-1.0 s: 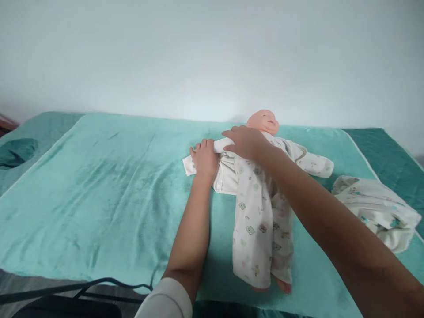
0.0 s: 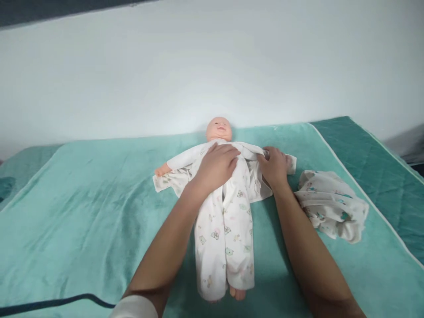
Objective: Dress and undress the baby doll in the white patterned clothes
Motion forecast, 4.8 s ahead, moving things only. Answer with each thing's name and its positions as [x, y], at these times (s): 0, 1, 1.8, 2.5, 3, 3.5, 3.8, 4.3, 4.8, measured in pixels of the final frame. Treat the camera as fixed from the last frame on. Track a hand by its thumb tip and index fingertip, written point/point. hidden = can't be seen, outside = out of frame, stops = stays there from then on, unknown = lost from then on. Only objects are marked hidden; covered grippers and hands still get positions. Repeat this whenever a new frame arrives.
baby doll: [221, 173] [215, 168] [207, 172] [213, 178] [211, 171] stops
white patterned baby pants: [224, 223] [224, 223] [224, 223] [224, 223] [215, 222] [213, 229] [214, 235] stops
left hand: [233, 158]/[240, 157] [248, 158]/[251, 155] [231, 149]/[239, 145] [219, 151]/[222, 145] [192, 169]/[189, 160] [198, 173]/[189, 166] [197, 174]/[189, 176] [190, 180]/[187, 179] [188, 188]/[186, 187]
right hand: [261, 155]/[263, 150] [265, 154]/[262, 151] [268, 151]/[266, 148] [258, 155]/[254, 148] [228, 162]/[227, 155] [205, 165]/[214, 157] [209, 168]/[220, 171] [223, 188]/[241, 199] [222, 199]/[233, 194]

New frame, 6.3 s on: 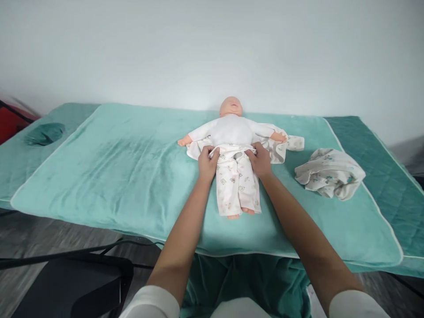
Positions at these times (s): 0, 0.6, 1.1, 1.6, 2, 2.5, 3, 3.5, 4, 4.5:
white patterned baby pants: [237, 179] [236, 177] [236, 178] [236, 181] [236, 185] [235, 188] [235, 188] [239, 194] [237, 205] [242, 216]
left hand: [218, 148]/[215, 151] [229, 158]/[218, 146] [225, 157]/[218, 152] [221, 158]/[219, 156] [223, 178]/[220, 181] [221, 180]/[221, 179] [227, 187]/[224, 177] [236, 214]/[233, 189] [227, 211]/[231, 192] [213, 231]/[224, 214]
right hand: [246, 149]/[250, 150] [247, 147]/[252, 150] [247, 158]/[253, 163] [239, 170]/[247, 168] [244, 168]/[247, 165] [248, 181]/[250, 180] [238, 218]/[246, 183] [242, 208]/[250, 195] [245, 210]/[248, 197] [269, 242]/[277, 217]

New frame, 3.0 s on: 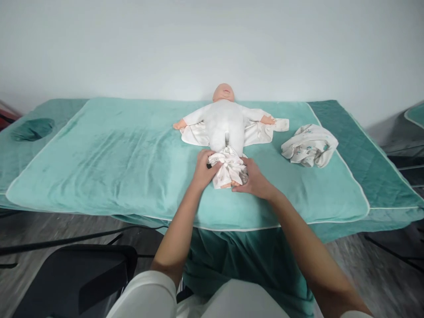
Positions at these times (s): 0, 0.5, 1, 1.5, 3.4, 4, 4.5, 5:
baby doll: [225, 125] [225, 125] [225, 125] [225, 125] [225, 125] [225, 125] [222, 120] [177, 109]
white patterned baby pants: [228, 168] [232, 172] [230, 180] [231, 174] [225, 165] [199, 174] stops
left hand: [220, 165]/[218, 156] [230, 188]/[226, 166] [221, 184]/[224, 169] [207, 183]/[216, 172] [225, 150]/[216, 136] [210, 138]/[207, 135] [212, 119]/[219, 125] [160, 108]/[170, 116]
right hand: [231, 190]/[237, 160] [234, 182]/[241, 170] [237, 182]/[240, 173] [250, 176]/[259, 167] [233, 135]/[234, 132] [234, 107]/[242, 98] [223, 89]/[233, 95] [178, 81]/[188, 81]

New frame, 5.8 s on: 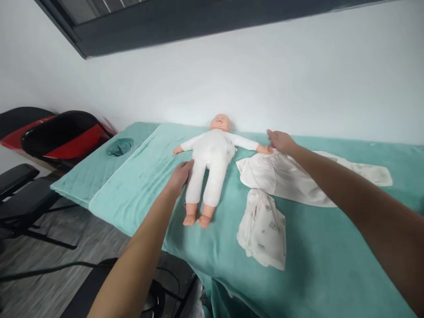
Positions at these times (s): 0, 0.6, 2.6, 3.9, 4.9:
white baby shirt: [295, 179] [291, 186] outside outside outside
white patterned baby pants: [263, 228] [279, 229] outside outside outside
left hand: [196, 159]/[196, 163] [284, 221]/[288, 210] outside outside [257, 255]/[254, 246]

